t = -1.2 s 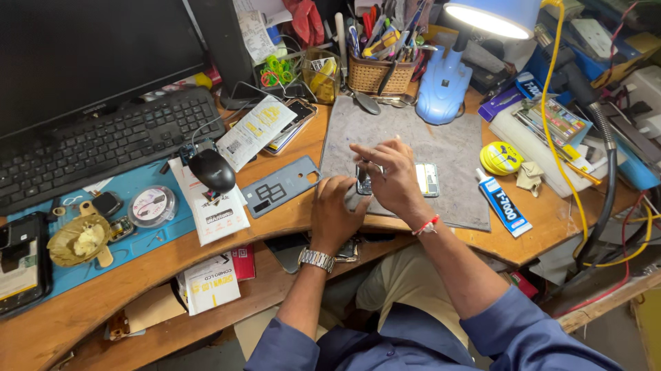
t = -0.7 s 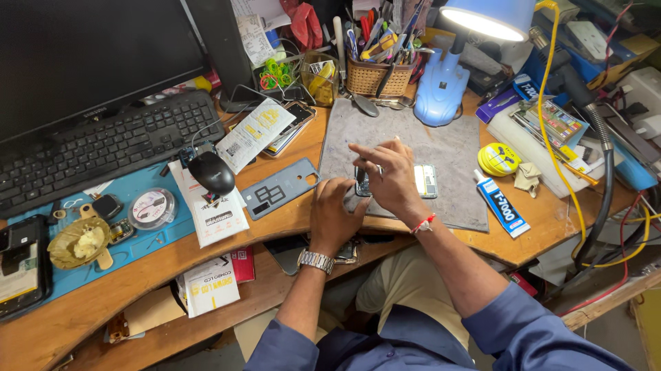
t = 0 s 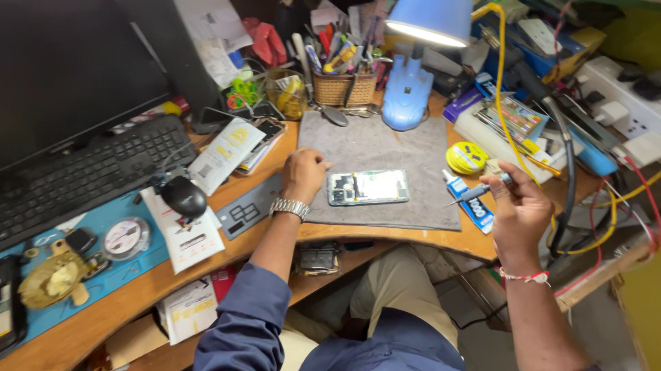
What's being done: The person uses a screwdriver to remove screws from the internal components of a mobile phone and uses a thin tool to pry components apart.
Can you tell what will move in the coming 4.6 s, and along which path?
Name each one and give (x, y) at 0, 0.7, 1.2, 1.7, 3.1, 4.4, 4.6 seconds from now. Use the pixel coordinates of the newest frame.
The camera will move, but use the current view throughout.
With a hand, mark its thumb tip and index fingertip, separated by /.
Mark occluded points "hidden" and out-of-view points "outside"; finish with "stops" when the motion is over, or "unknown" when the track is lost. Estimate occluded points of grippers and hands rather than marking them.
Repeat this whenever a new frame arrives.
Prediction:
dark-handled precision screwdriver: (479, 191) (442, 211) (441, 216) (437, 217) (416, 164) stops
left hand: (327, 164)/(321, 161) (414, 222)/(410, 219) (415, 226)/(408, 224) (414, 227)/(409, 223) (416, 195)/(404, 176) (342, 156)/(329, 145) (314, 136)/(310, 126)
right hand: (489, 178)/(498, 164) (459, 206)/(460, 191) (456, 213)/(458, 198) (448, 215)/(447, 203) (418, 156)/(416, 150) (418, 157)/(414, 140) (418, 156)/(415, 137)

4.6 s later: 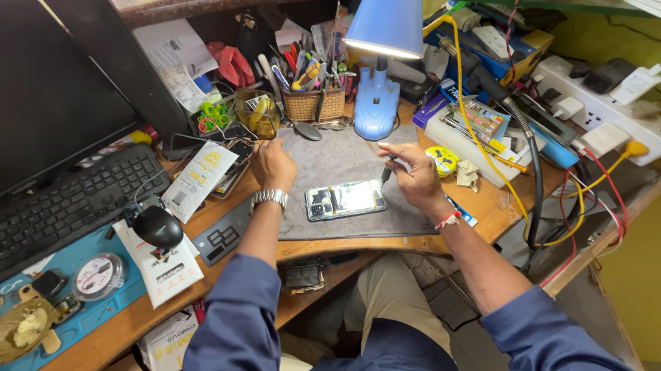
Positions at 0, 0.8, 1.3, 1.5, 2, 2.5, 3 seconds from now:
dark-handled precision screwdriver: (387, 171) (388, 168) (385, 172) (383, 172) (385, 168) (376, 164) (371, 165)
left hand: (286, 152)/(281, 142) (291, 141)/(289, 143) (371, 179)/(369, 179) (370, 184)/(366, 185) (365, 182)/(363, 185) stops
right hand: (387, 163)/(382, 145) (390, 161)/(383, 141) (385, 163)/(379, 146) (385, 165)/(374, 147) (389, 156)/(380, 142) (382, 152)/(376, 140) (375, 156)/(365, 146)

